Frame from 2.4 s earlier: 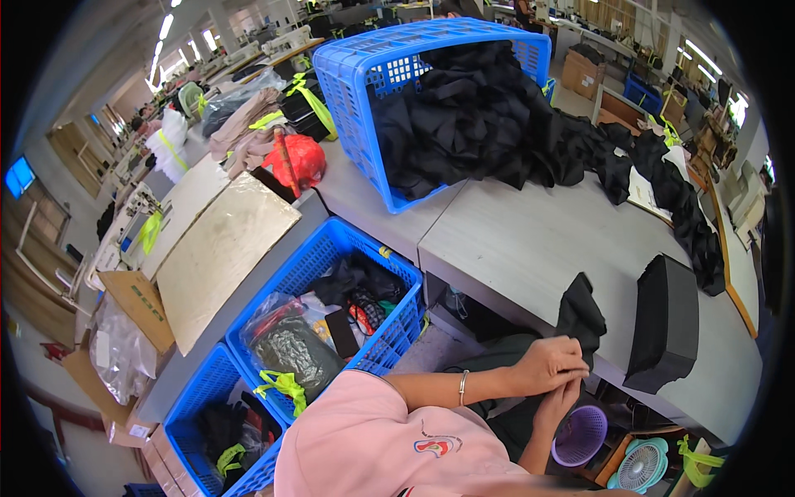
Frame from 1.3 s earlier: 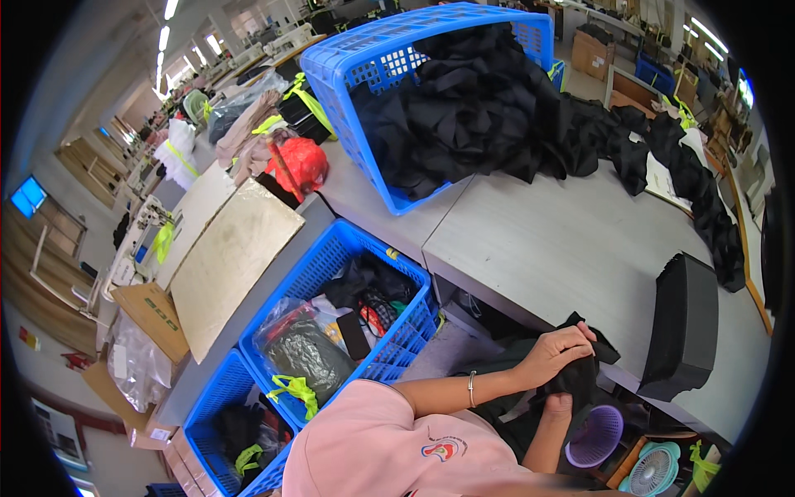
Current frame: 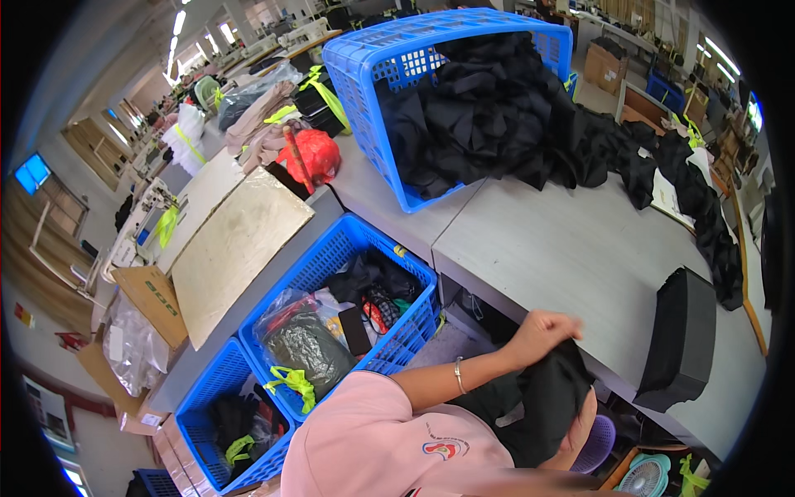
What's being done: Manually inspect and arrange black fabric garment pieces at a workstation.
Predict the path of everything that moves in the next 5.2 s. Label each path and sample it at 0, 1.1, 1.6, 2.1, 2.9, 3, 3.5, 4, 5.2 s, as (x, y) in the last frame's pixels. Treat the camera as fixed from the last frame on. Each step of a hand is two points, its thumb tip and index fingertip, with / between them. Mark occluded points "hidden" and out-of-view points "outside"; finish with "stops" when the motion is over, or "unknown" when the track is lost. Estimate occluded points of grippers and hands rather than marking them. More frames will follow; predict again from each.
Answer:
black fabric pouch with loop: (554, 395) (504, 368) (523, 376) (519, 366) (593, 288) (593, 288) (602, 301) (597, 316) (614, 289)
left hand: (575, 325)/(577, 338) (541, 320)/(550, 305) (559, 348)/(568, 330) (541, 353)/(559, 345) (543, 296)/(544, 289) (558, 275)/(558, 266) (599, 316)/(604, 317) (586, 321)/(589, 316) (574, 295)/(570, 279)
right hand: (592, 388)/(584, 380) (556, 362)/(566, 356) (606, 357)/(596, 352) (567, 375)/(590, 357) (621, 342)/(618, 338) (609, 342)/(605, 336) (605, 336)/(609, 328) (616, 342)/(608, 328) (682, 350)/(702, 345)

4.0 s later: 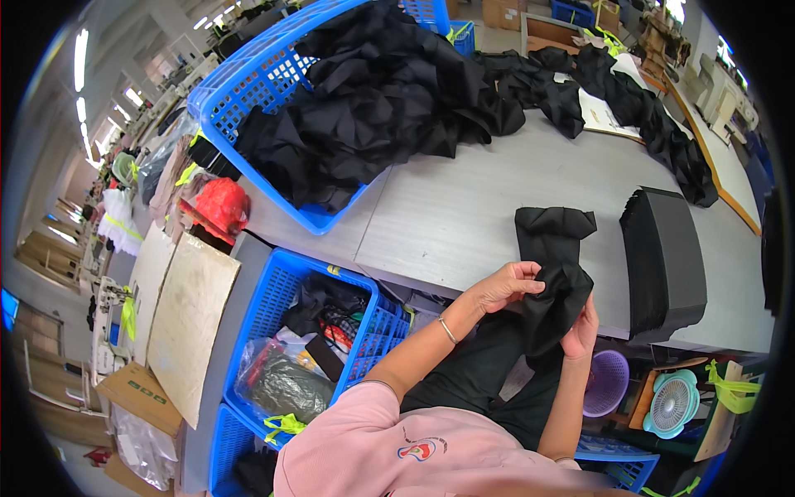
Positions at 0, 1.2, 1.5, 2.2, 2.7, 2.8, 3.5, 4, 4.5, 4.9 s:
black fabric pouch with loop: (554, 273) (564, 240) (564, 240) (564, 240) (564, 240) (564, 240) (564, 240) (564, 240) (567, 224) (586, 286)
flat black stiffener panel: (677, 248) (677, 248) (684, 240) (693, 245) (596, 323) (582, 335) (549, 345) (565, 334) (562, 318) (557, 363)
left hand: (542, 285)/(545, 277) (520, 259)/(512, 243) (517, 256)/(512, 247) (517, 254)/(518, 250) (553, 336)/(567, 343) (549, 345)/(568, 360) (549, 354)/(559, 346) (560, 342)/(557, 320) (539, 267)/(552, 251) (559, 358)/(576, 355)
right hand: (586, 292)/(573, 279) (665, 276)/(687, 263) (670, 251)/(688, 252) (691, 267)/(694, 241) (569, 370)/(578, 341) (555, 379)/(565, 352) (543, 407)/(555, 387) (551, 382)/(564, 361) (560, 363)/(576, 335) (563, 348)/(570, 335)

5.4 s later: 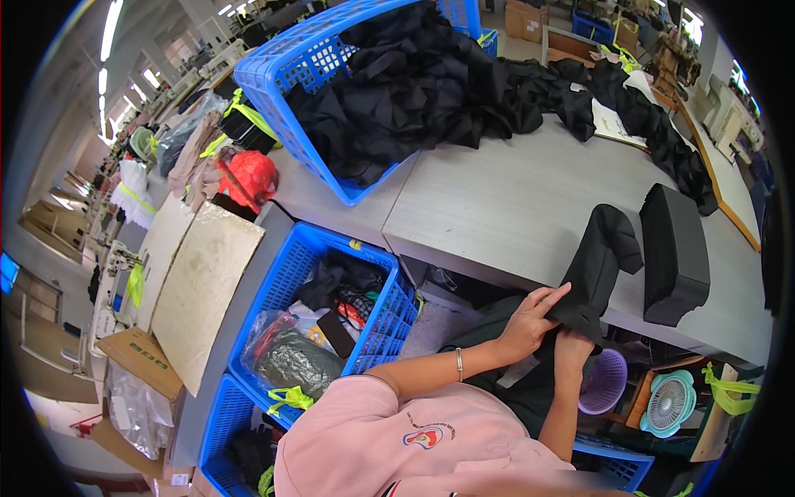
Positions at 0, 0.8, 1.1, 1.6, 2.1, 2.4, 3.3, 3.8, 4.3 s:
black fabric pouch with loop: (596, 271) (582, 268) (591, 275) (587, 283) (587, 284) (583, 288) (598, 274) (597, 268) (586, 265)
left hand: (550, 325)/(566, 317) (548, 333)/(565, 291) (539, 329)/(566, 293) (545, 322)/(570, 284) (546, 334)/(575, 296) (547, 336)/(569, 298) (553, 327)/(560, 288) (538, 312)/(546, 289) (523, 310)/(534, 302)
right hand: (569, 317)/(572, 305) (588, 302)/(583, 290) (591, 313)/(589, 297) (588, 305)/(583, 292) (589, 310)/(581, 295) (584, 307)/(578, 292) (592, 293)/(589, 280) (574, 293)/(580, 286) (552, 306)/(561, 289)

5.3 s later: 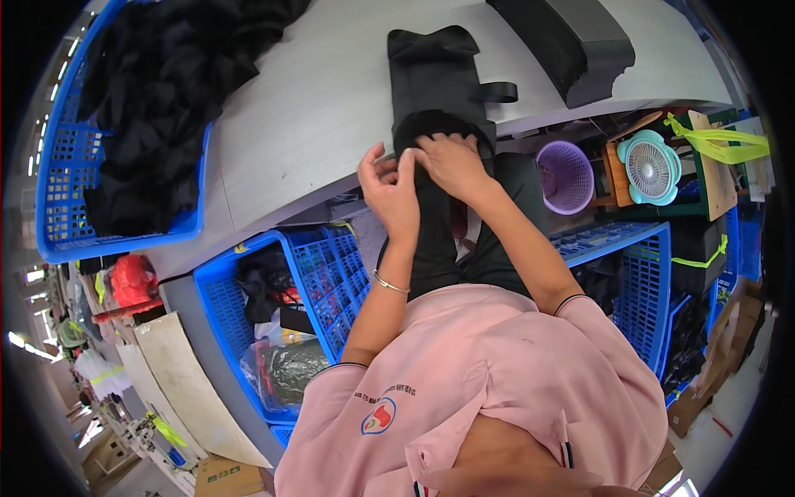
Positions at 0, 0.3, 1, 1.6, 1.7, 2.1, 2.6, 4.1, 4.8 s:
black fabric pouch with loop: (439, 93) (431, 96) (422, 104) (428, 156) (437, 160) (549, 221) (635, 355) hidden hidden
black fabric piece: hidden hidden hidden hidden hidden hidden hidden (365, 68) (473, 156)
left hand: (403, 156)/(387, 150) (422, 173)/(412, 162) (451, 115)/(459, 105) (394, 103)/(363, 72) (404, 111)/(370, 82) (385, 115)/(368, 98) (397, 126)/(386, 110) (411, 117)/(398, 80) (508, 224)/(526, 206)
right hand: (414, 155)/(424, 147) (421, 159)/(418, 150) (420, 180)/(417, 171) (475, 212)/(500, 185) (488, 202)/(505, 181) (558, 259)/(558, 249) (625, 367)/(631, 364) (532, 216)/(535, 196) (454, 162)/(443, 137)

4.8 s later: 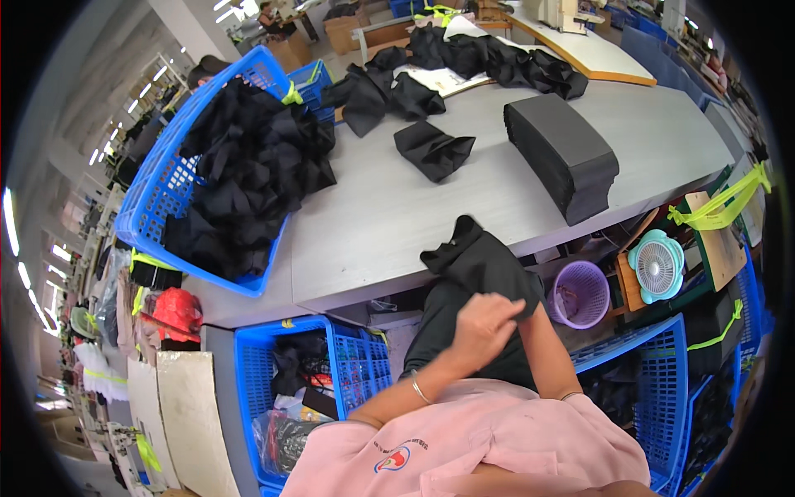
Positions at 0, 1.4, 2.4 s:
black fabric piece: (484, 267) (434, 282) (476, 334)
left hand: (507, 316)/(519, 299) (391, 231)/(397, 228) (444, 298)/(466, 295)
right hand: (473, 274)/(465, 254) (458, 341)/(459, 329) (473, 282)/(470, 276)

